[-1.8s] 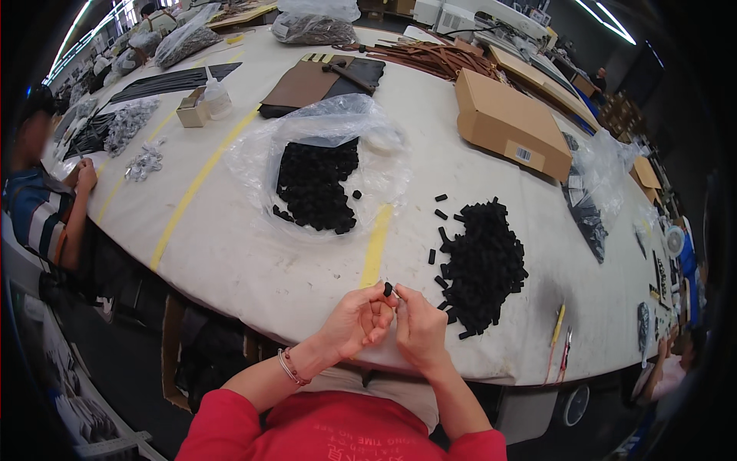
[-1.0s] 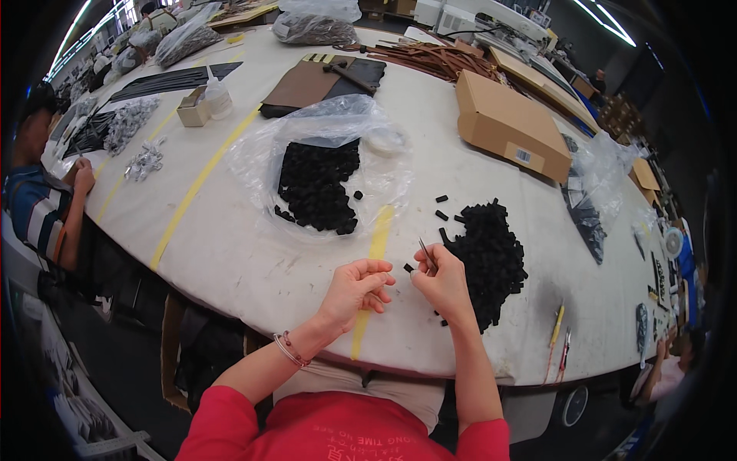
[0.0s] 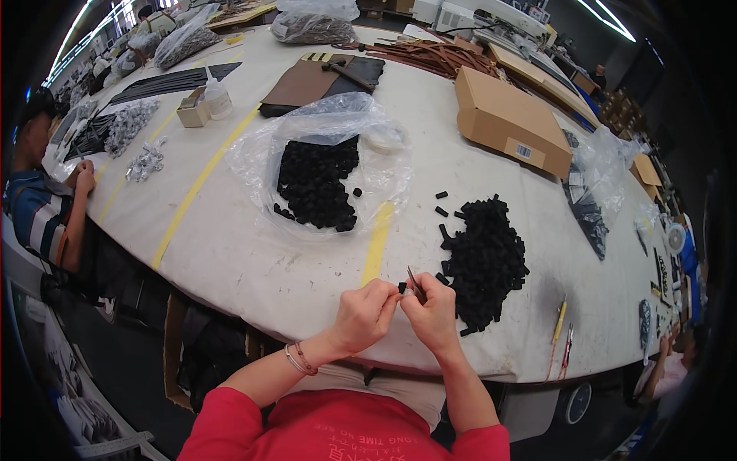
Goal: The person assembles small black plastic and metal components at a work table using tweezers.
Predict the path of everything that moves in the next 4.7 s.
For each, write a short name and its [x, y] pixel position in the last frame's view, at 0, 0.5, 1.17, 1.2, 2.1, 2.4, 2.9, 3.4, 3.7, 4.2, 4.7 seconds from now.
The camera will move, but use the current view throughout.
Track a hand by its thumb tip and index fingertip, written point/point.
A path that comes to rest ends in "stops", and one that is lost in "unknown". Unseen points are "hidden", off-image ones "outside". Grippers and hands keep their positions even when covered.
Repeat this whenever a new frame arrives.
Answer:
metal tweezers: [416, 285] [421, 294] [415, 300] [414, 300] [415, 296] [420, 294] [397, 298] [394, 303] [395, 305] [396, 310] [402, 300]
small black loop piece: [402, 287] [396, 297] [400, 291] [400, 291] [400, 312] [395, 301] [386, 291] [384, 293] [385, 296] [387, 303] [391, 293]
left hand: [397, 294]/[391, 291] [390, 292]/[388, 297] [392, 294]/[395, 291] [392, 295]/[395, 291] [388, 315]/[393, 313] [388, 305]/[390, 300] [380, 290]/[386, 286] [376, 294]/[386, 290] [377, 298]/[387, 295] [382, 303]/[392, 301] [381, 285]/[389, 301]
right hand: [407, 293]/[410, 291] [404, 302]/[405, 295] [403, 297]/[409, 292] [403, 297]/[409, 292] [407, 312]/[405, 305] [397, 305]/[405, 302] [402, 304]/[399, 305] [398, 308]/[391, 304] [400, 311]/[392, 313] [400, 313]/[393, 313] [406, 305]/[403, 289]

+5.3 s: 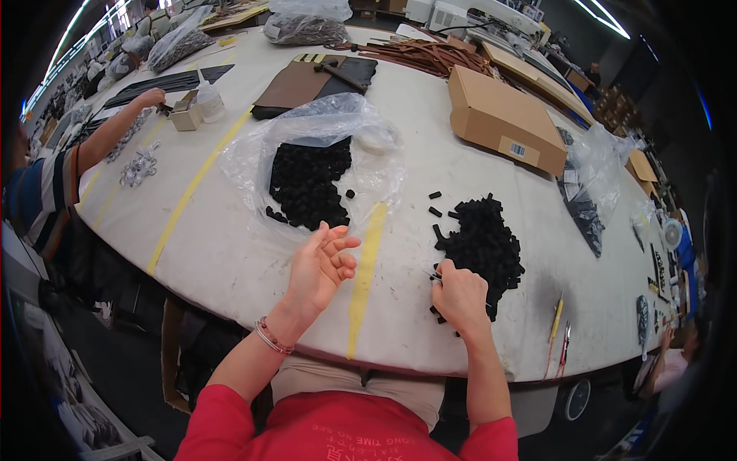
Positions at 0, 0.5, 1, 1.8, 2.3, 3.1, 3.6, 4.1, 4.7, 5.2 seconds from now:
metal tweezers: [435, 278] [405, 309] [427, 301] [421, 300] [418, 301] [429, 304] [416, 307] [410, 304] [390, 308] [386, 320]
small black loop piece: [420, 288] [405, 296] [399, 293] [396, 296] [397, 295] [395, 308] [397, 324] [388, 308] [378, 300] [377, 310]
left hand: [332, 227]/[348, 235] [395, 289]/[402, 296] [388, 295]/[393, 299] [386, 298]/[391, 305] [392, 301]/[390, 302] [390, 310]/[390, 310] [391, 322]/[391, 322] [381, 303]/[380, 301] [372, 302]/[383, 298] [373, 308]/[382, 308]
right hand: [443, 282]/[447, 279] [414, 301]/[411, 292] [404, 304]/[404, 298] [404, 303]/[401, 298] [406, 303]/[406, 299] [400, 311]/[404, 304] [403, 320]/[405, 316] [398, 308]/[401, 303] [395, 312]/[391, 314] [392, 322]/[386, 325]

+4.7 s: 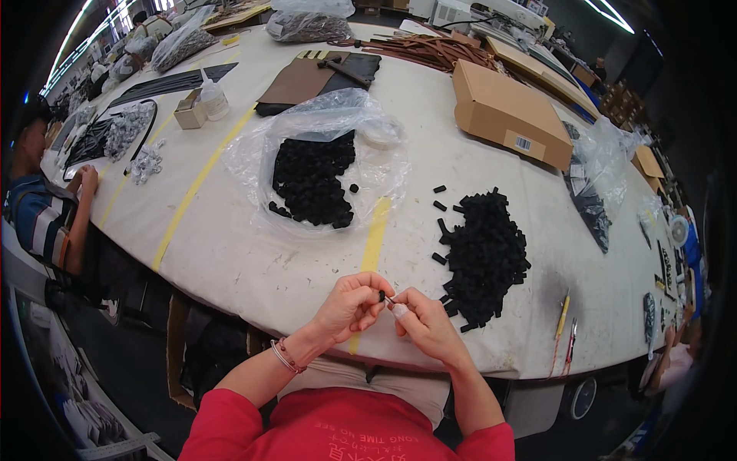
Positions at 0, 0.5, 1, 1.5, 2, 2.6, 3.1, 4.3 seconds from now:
metal tweezers: [394, 303] [389, 315] [407, 288] [422, 277] [426, 267] [464, 291] [436, 295] [436, 298]
small black loop piece: [381, 295] [380, 305] [398, 280] [364, 255] hidden hidden hidden hidden
small black loop piece: [439, 258] [439, 258] [439, 258] [439, 258] [439, 258] [427, 268] [415, 287] [411, 307]
left hand: [376, 297]/[387, 293] [376, 304]/[386, 304] [384, 295]/[392, 301] [353, 252]/[362, 266] [386, 274]/[392, 271] [420, 277]/[414, 270] [410, 297]/[405, 294] [405, 312]/[403, 310]
right hand: [398, 307]/[394, 309] [395, 317]/[389, 321] [406, 293]/[403, 285] [413, 287]/[416, 276] [436, 272]/[440, 269] [452, 289]/[453, 282] [418, 294]/[418, 297] [416, 297]/[412, 296]

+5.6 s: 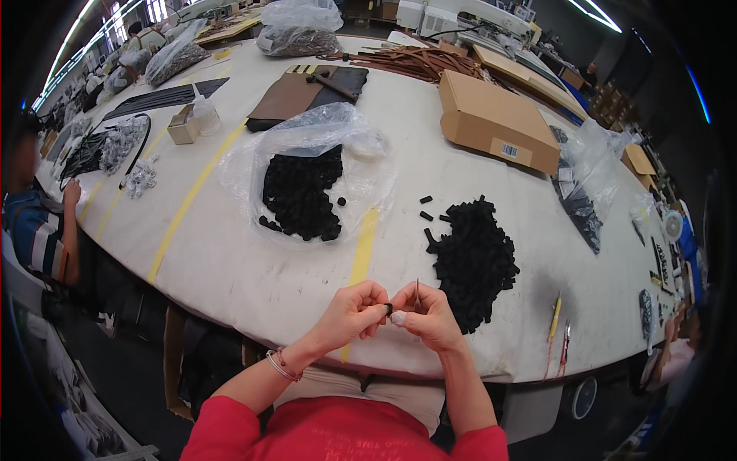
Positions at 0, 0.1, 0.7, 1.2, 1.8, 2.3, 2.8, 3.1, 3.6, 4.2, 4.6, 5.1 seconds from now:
metal tweezers: [418, 300] [417, 300] [409, 307] [397, 307] [385, 307] [389, 305] [388, 320] [384, 329] [403, 289] [399, 301] [413, 318] [406, 317]
small black loop piece: [389, 309] [388, 308] [383, 321] [378, 311] [373, 300] [373, 301] [375, 313] [376, 323] [391, 280] [357, 267] hidden hidden
left hand: [386, 307]/[384, 308] [386, 308]/[383, 308] [379, 318]/[379, 315] [377, 302]/[379, 294] [367, 299]/[374, 293] [368, 300]/[377, 297] [372, 312]/[381, 310] [372, 319]/[381, 319] [371, 318]/[382, 318] [343, 254]/[360, 267] [331, 227]/[328, 227] [325, 192]/[320, 185]
right hand: [392, 319]/[396, 309] [391, 318]/[396, 307] [386, 323]/[391, 316] [383, 296]/[388, 291] [390, 311]/[389, 317] [396, 307]/[392, 306] [392, 327]/[386, 324] [393, 333]/[384, 335] [398, 300]/[396, 292] [395, 309]/[393, 295] [410, 325]/[412, 311] [407, 325]/[406, 310]

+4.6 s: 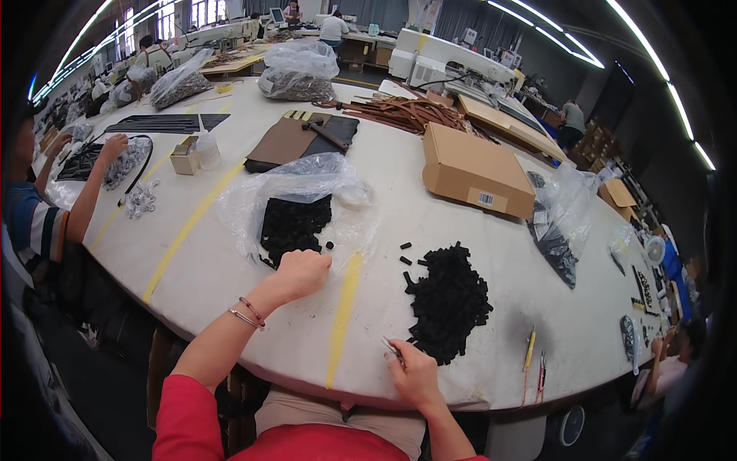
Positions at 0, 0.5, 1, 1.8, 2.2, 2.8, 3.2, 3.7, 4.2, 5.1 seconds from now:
metal tweezers: [394, 350] [387, 350] [384, 349] [400, 353] [391, 352] [398, 348] [397, 346] [402, 392] hidden hidden
small black loop piece: hidden hidden hidden hidden hidden [402, 298] [391, 283] [391, 277] [401, 284] [400, 296]
left hand: [321, 267]/[318, 267] [316, 234]/[312, 228] [329, 231]/[319, 226] [432, 288]/[428, 269] [389, 309]/[402, 298] [388, 303]/[392, 301] [383, 286]/[389, 283] [387, 277]/[390, 275] [396, 282]/[397, 281] [394, 292]/[396, 291]
right hand: [392, 357]/[394, 344] [388, 358]/[388, 344] [386, 357]/[387, 345] [398, 356]/[400, 347] [389, 357]/[392, 348] [394, 352]/[397, 344] [395, 351]/[397, 343] [400, 395]/[402, 384] [455, 459]/[458, 458] [472, 457]/[475, 456]

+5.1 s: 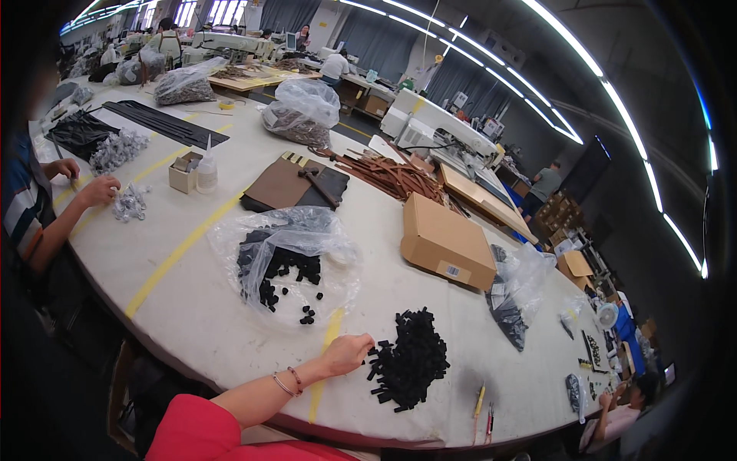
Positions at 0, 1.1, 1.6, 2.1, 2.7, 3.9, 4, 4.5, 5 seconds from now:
metal tweezers: hidden hidden hidden outside [409, 356] [381, 353] [379, 353] [355, 368] [366, 354]
small black loop piece: [373, 349] hidden [355, 346] [358, 348] [373, 344] [364, 356] [363, 354] [357, 363] [356, 373]
right hand: outside outside outside outside [391, 362]/[387, 353] [368, 359]/[367, 358] [367, 358]/[366, 358] [359, 364]/[364, 362] [360, 369]/[354, 365]

